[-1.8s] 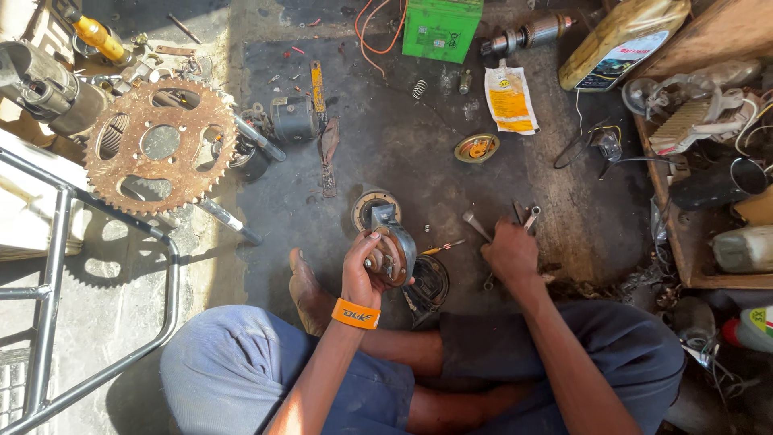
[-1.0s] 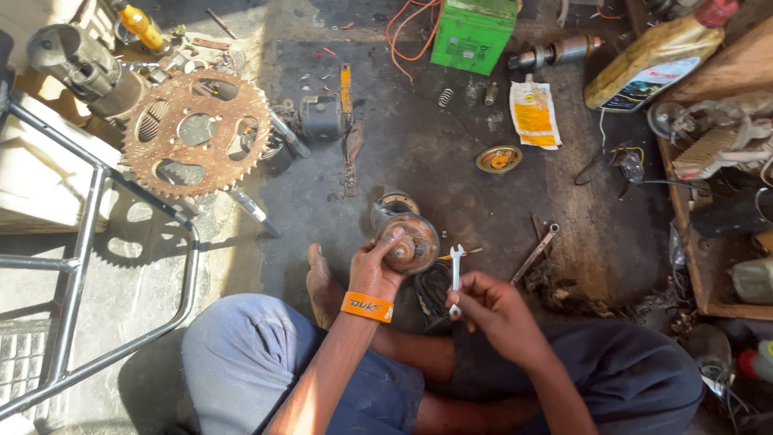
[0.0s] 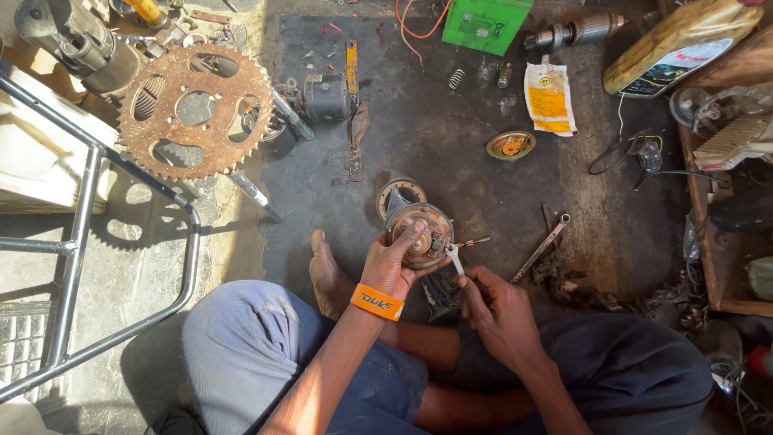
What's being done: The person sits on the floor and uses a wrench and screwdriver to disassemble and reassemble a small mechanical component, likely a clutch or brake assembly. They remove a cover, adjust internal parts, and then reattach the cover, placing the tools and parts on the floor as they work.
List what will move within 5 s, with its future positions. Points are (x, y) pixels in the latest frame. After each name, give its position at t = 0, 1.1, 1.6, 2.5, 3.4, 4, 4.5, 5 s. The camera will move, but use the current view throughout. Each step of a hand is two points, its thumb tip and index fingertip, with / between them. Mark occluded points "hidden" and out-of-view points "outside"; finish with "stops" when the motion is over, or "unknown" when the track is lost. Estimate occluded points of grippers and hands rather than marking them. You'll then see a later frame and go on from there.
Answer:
round rusty horn assembly with black housing: (419, 234) (424, 249) (427, 241) (432, 250) (432, 255) (425, 248) stops
small silver open-end wrench: (459, 266) (474, 270) (454, 291) (486, 269) (508, 254) (489, 271) (517, 279) (477, 258)
black plastic horn cover: (441, 290) (441, 290) (441, 290) (441, 290) (441, 290) (441, 290) (501, 247) (551, 223)
left hand: (417, 225)/(424, 217) (431, 234)/(431, 232) (425, 224)/(431, 227) (430, 230)/(440, 234) (436, 236)/(441, 240) (431, 233)/(431, 234) (427, 228)/(429, 234) (429, 226)/(432, 233)
right hand: (461, 282)/(459, 285) (479, 280)/(464, 288) (454, 288)/(439, 291) (464, 283)/(473, 279) (483, 266)/(489, 264) (460, 280)/(484, 277) (509, 255)/(520, 269) (457, 272)/(467, 259)

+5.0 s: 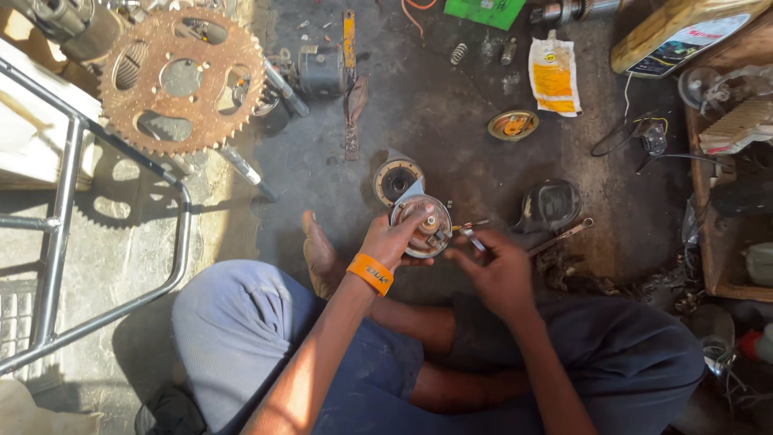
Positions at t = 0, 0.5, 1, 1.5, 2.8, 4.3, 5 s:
right hand: (454, 255)/(464, 242) (451, 254)/(456, 244) (448, 258)/(459, 246) (442, 260)/(452, 258) (440, 255)/(441, 245) (442, 255)/(441, 249) (453, 232)/(458, 222)

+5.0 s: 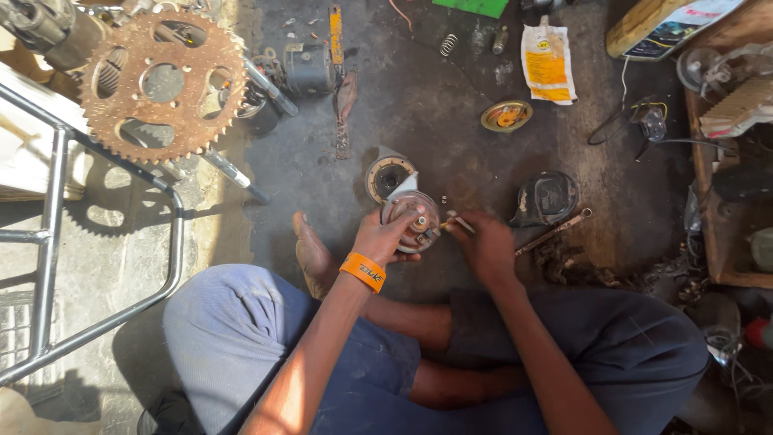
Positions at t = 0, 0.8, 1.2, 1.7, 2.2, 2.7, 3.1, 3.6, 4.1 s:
small silver open-end wrench: (464, 225) (470, 216) (468, 232) (449, 250) (449, 249) (458, 243) (449, 260) (440, 258) (447, 255)
left hand: (418, 208)/(412, 209) (404, 201)/(413, 200) (412, 201)/(414, 197) (412, 203)/(413, 197) (418, 210)/(413, 196) (410, 202)/(417, 202) (416, 201)/(421, 197) (417, 207)/(422, 196) (420, 217)/(421, 204)
right hand: (451, 227)/(456, 216) (465, 219)/(469, 215) (477, 241)/(466, 233) (453, 252)/(440, 252) (452, 254)/(440, 255) (462, 249)/(454, 242) (450, 255)/(444, 252) (439, 250)/(428, 250) (446, 264)/(434, 263)

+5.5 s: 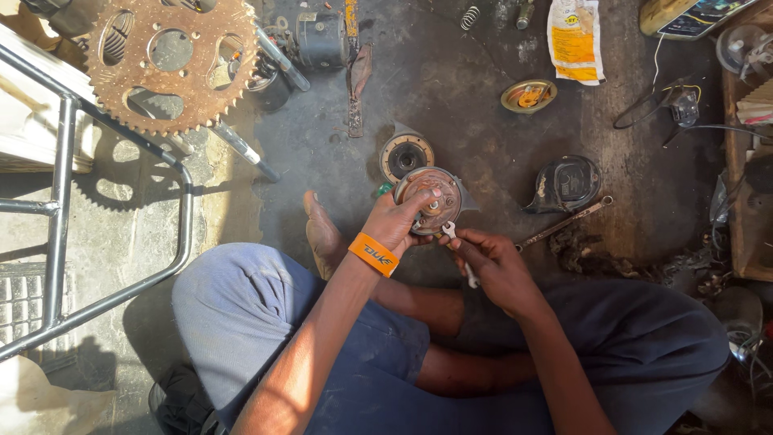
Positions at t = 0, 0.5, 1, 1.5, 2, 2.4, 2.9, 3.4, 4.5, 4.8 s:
round rusty horn assembly with black housing: (430, 201) (439, 214) (438, 206) (431, 201) (430, 204) (436, 214) (433, 203) (434, 203) (430, 233) (436, 238)
small silver open-end wrench: (461, 254) (464, 250) (477, 257) (448, 255) (458, 239) (465, 252) (468, 254) (464, 257) (470, 239) (471, 241)
left hand: (434, 191)/(432, 187) (447, 208)/(446, 199) (438, 194)/(435, 191) (433, 193)/(432, 186) (436, 192)/(433, 193) (446, 205)/(445, 203) (436, 190)/(437, 192) (442, 191)/(435, 189) (448, 250)/(428, 228) (438, 263)/(439, 214)
right hand: (454, 244)/(440, 246) (466, 256)/(451, 256) (468, 249)/(455, 259) (451, 244)/(438, 245) (456, 239)/(447, 235) (469, 249)/(461, 242) (464, 241)/(456, 239) (459, 238)/(458, 229) (467, 246)/(462, 234) (467, 249)/(460, 238)

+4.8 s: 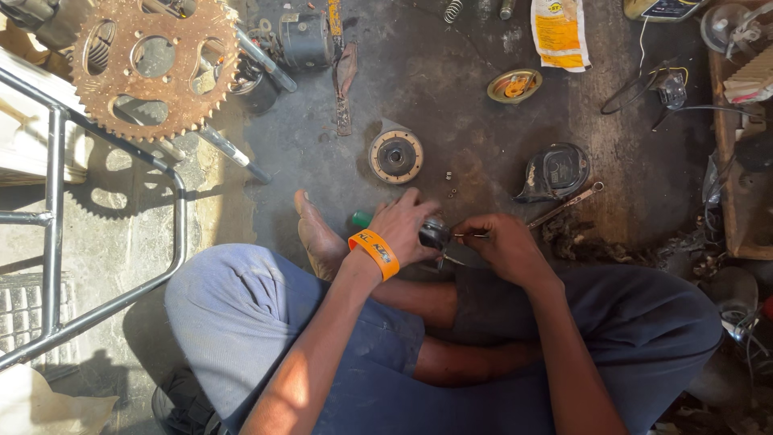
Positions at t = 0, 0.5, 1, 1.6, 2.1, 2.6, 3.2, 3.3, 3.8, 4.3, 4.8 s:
round rusty horn assembly with black housing: (431, 233) (430, 249) (400, 197) (419, 189) (428, 206) (430, 212) (426, 207) (424, 207) (426, 207) (423, 233) (419, 235)
small silver open-end wrench: (466, 234) (461, 244) (431, 146) (436, 127) (448, 153) (454, 169) (453, 160) (452, 160) (451, 160) (453, 210) (447, 212)
green-handled screwdriver with yellow shaft: (361, 221) (361, 221) (361, 221) (412, 228) (566, 226) (512, 232) (486, 266) (487, 268) (480, 276) (478, 297) (477, 287)
left hand: (434, 258)/(434, 209) (434, 271)/(440, 241) (412, 205)/(396, 177) (433, 191)/(419, 166) (441, 206)/(428, 185) (443, 219)/(429, 197) (440, 214)/(424, 189) (439, 213)/(423, 188) (440, 214)/(424, 189) (434, 256)/(429, 221) (431, 256)/(420, 227)
right hand: (463, 242)/(455, 232) (456, 248)/(453, 243) (479, 204)/(481, 195) (430, 246)/(434, 227) (634, 205)/(600, 208) (578, 229)/(558, 220) (515, 294)/(503, 266) (515, 296)/(502, 271) (510, 299)/(488, 279) (508, 312)/(485, 296) (489, 304)/(486, 276)

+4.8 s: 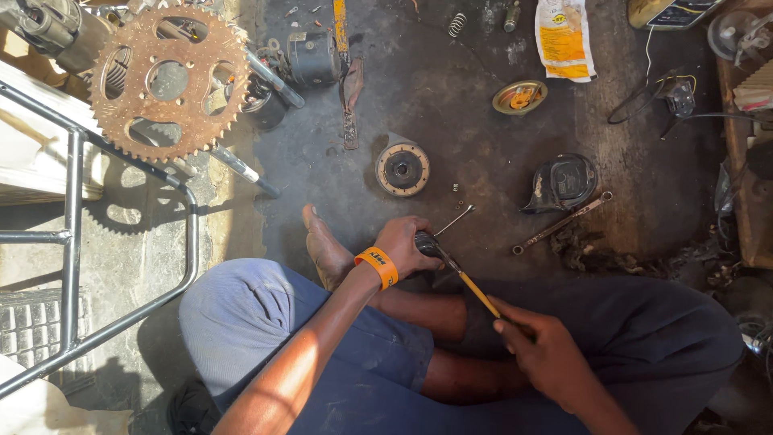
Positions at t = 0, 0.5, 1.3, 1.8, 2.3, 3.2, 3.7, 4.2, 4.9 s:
round rusty horn assembly with black housing: (426, 244) (436, 235) (464, 228) (473, 232) (475, 236) (480, 241) (482, 232) (473, 230) (469, 227)
small silver open-end wrench: (454, 221) (467, 207) (509, 197) (522, 206) (527, 211) (531, 212) (510, 188) (502, 186) (497, 183)
green-handled screwdriver with yellow shaft: (486, 301) (504, 299) (503, 306) (515, 317) (516, 322) (517, 289) (534, 374) (539, 326) (526, 309)
left hand: (439, 266)/(427, 237) (450, 255)/(438, 225) (474, 243)/(470, 213) (481, 250)/(482, 217) (487, 252)/(486, 219) (492, 256)/(488, 225) (497, 249)/(476, 216) (489, 246)/(468, 215) (480, 240)/(465, 213)
right hand: (498, 314)/(494, 286) (533, 313)/(517, 301) (493, 310)/(497, 299) (502, 308)/(505, 296) (515, 297)/(508, 286) (517, 288)/(517, 275) (535, 332)/(518, 332) (546, 357)/(554, 333) (531, 329)/(540, 303)

